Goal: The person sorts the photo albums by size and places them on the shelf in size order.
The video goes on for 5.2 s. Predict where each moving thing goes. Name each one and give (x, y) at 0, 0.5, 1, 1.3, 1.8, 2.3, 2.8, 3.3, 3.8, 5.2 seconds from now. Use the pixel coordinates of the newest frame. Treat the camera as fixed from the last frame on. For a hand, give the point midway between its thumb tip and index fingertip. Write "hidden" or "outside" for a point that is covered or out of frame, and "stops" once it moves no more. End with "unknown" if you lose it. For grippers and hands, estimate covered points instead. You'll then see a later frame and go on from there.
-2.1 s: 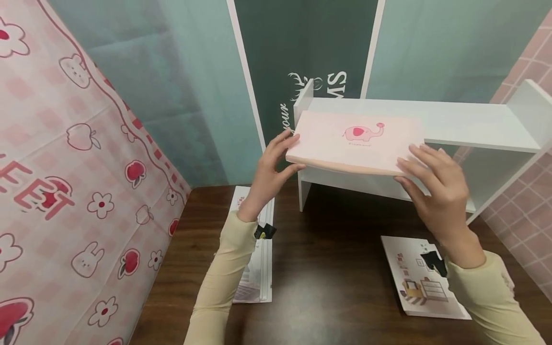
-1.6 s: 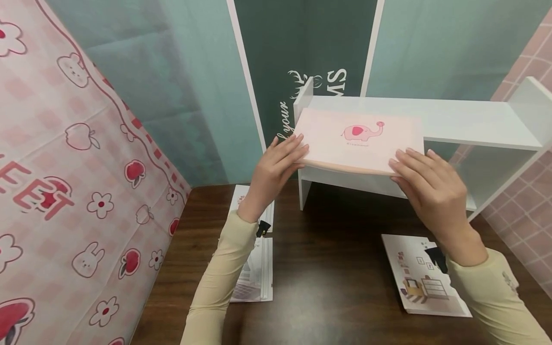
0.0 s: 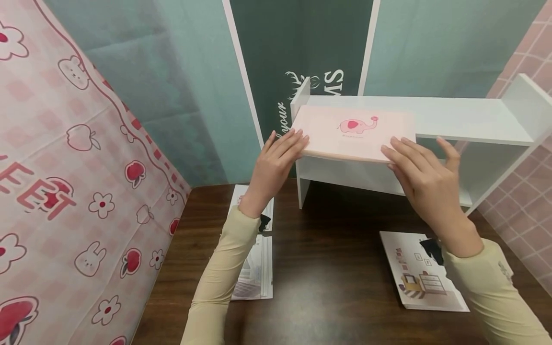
pink elephant photo album: (353, 133) (352, 132) (352, 130) (352, 129) (353, 127) (353, 126) (353, 125) (353, 125) (354, 124) (354, 119)
right hand: (396, 155) (395, 152) (394, 152) (393, 150) (394, 147) (395, 145) (396, 144) (398, 142) (399, 140) (401, 136)

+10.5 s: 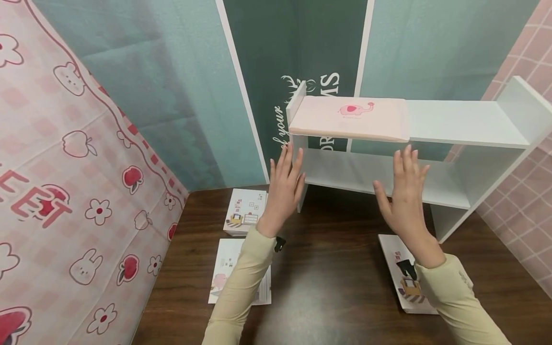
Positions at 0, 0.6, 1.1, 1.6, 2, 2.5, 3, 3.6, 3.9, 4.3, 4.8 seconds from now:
right hand: (395, 169) (386, 177) (376, 182) (371, 187) (367, 191) (361, 197) (355, 203) (351, 208) (348, 211) (343, 214) (339, 218)

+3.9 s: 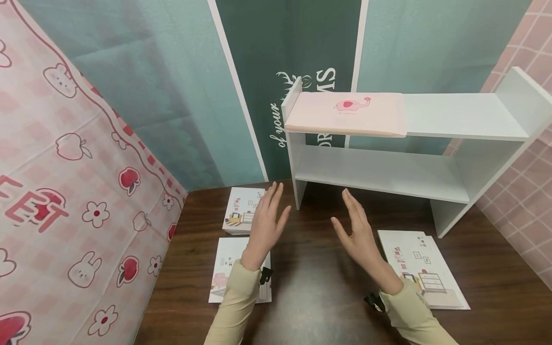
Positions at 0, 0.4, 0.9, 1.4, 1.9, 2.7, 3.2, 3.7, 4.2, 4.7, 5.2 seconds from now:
left hand: (291, 197) (289, 200) (288, 202) (283, 205) (282, 210) (280, 216) (277, 220) (277, 223) (274, 227) (269, 229) (265, 233)
right hand: (346, 208) (341, 211) (337, 215) (332, 218) (326, 224) (320, 228) (319, 231) (317, 233) (315, 235) (315, 237) (311, 240)

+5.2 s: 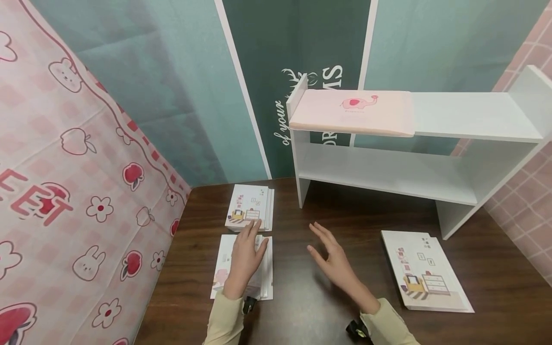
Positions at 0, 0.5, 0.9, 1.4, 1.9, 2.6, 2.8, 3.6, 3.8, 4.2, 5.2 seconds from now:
left hand: (268, 231) (266, 236) (265, 239) (264, 242) (263, 246) (257, 250) (255, 252) (249, 253) (247, 254) (242, 256) (227, 264)
right hand: (314, 239) (310, 245) (309, 247) (305, 251) (303, 256) (298, 263) (296, 265) (292, 270) (290, 271) (286, 272) (282, 275)

